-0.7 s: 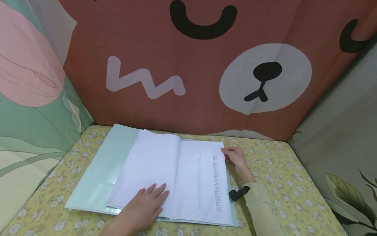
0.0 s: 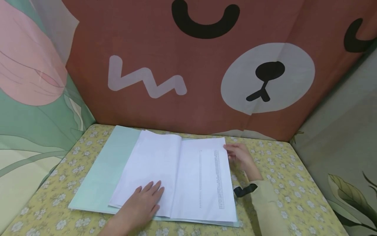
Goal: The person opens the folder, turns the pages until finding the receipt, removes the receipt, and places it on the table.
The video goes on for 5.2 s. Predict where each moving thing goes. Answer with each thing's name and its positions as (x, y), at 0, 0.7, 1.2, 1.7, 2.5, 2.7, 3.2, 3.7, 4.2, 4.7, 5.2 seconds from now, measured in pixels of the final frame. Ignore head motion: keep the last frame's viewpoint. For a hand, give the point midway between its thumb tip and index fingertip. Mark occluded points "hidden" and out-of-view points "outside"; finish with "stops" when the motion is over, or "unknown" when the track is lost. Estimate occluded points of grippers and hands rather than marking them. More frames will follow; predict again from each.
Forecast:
white sheet with lengthwise text: (203, 178) (202, 173) (197, 171) (188, 169) (179, 168) (177, 170) (171, 172) (170, 170) (163, 167) (160, 168) (155, 170)
left hand: (163, 199) (170, 194) (179, 195) (177, 196) (172, 194) (169, 191) (161, 179) (153, 175) (140, 173) (136, 176) (131, 177)
right hand: (225, 146) (219, 136) (214, 130) (206, 127) (197, 125) (196, 125) (196, 124) (204, 124) (219, 129) (226, 136) (232, 139)

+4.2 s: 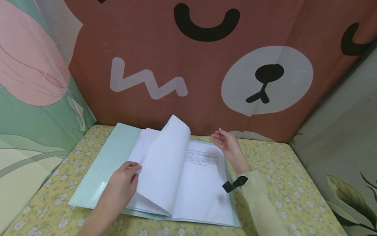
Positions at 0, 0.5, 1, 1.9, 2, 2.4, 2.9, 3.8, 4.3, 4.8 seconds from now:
white sheet with lengthwise text: (164, 167) (162, 168) (158, 170) (157, 171) (157, 171) (157, 171) (153, 170) stops
left hand: (141, 172) (137, 176) (132, 176) (128, 179) stops
right hand: (220, 130) (226, 137) (232, 139) (229, 146) (229, 146) (229, 146) (229, 147) (225, 150) (226, 148) (223, 144)

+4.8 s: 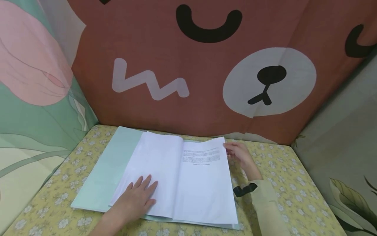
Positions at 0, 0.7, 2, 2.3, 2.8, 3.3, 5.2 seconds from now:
white sheet with printed paragraph: (204, 179) (199, 178) (180, 170) (172, 172) (166, 172) (162, 167) (153, 172)
left hand: (157, 192) (161, 189) (167, 177) (159, 172) (148, 168) (138, 173) (128, 187)
right hand: (224, 145) (218, 138) (203, 130) (200, 129) (197, 130) (204, 132) (231, 147)

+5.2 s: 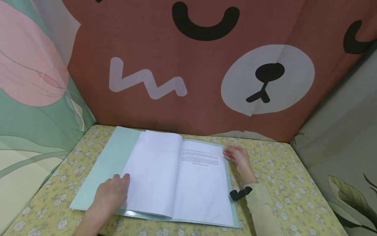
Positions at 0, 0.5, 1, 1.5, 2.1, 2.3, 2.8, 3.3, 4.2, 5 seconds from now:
white sheet with printed paragraph: (202, 182) (202, 182) (202, 182) (202, 181) (202, 180) (203, 180) (203, 179) (205, 175) (198, 172) (184, 161)
left hand: (127, 187) (149, 181) (159, 188) unknown
right hand: (230, 146) (230, 147) (230, 147) (226, 148) (225, 148) (225, 148) (224, 146) (221, 140) (213, 132) (202, 130)

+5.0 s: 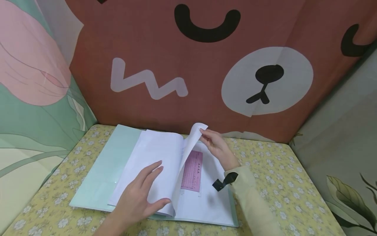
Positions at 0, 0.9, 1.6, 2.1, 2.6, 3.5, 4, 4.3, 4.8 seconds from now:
white sheet with printed paragraph: (184, 161) (170, 170) (163, 166) (154, 173) stops
left hand: (168, 183) (155, 175) (140, 175) (134, 194) (140, 193) (158, 190) stops
right hand: (203, 130) (197, 129) (206, 134) (218, 142) (214, 151) (206, 154) (201, 155) stops

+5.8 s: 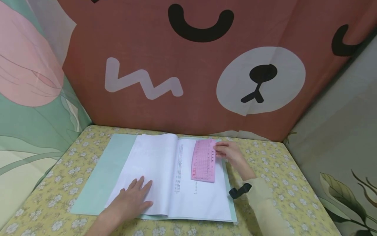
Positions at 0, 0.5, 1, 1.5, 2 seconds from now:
pink receipt: (203, 161) (223, 161) (238, 165) (252, 174) (252, 176)
right hand: (216, 146) (235, 147) (251, 153) (265, 162) (267, 166)

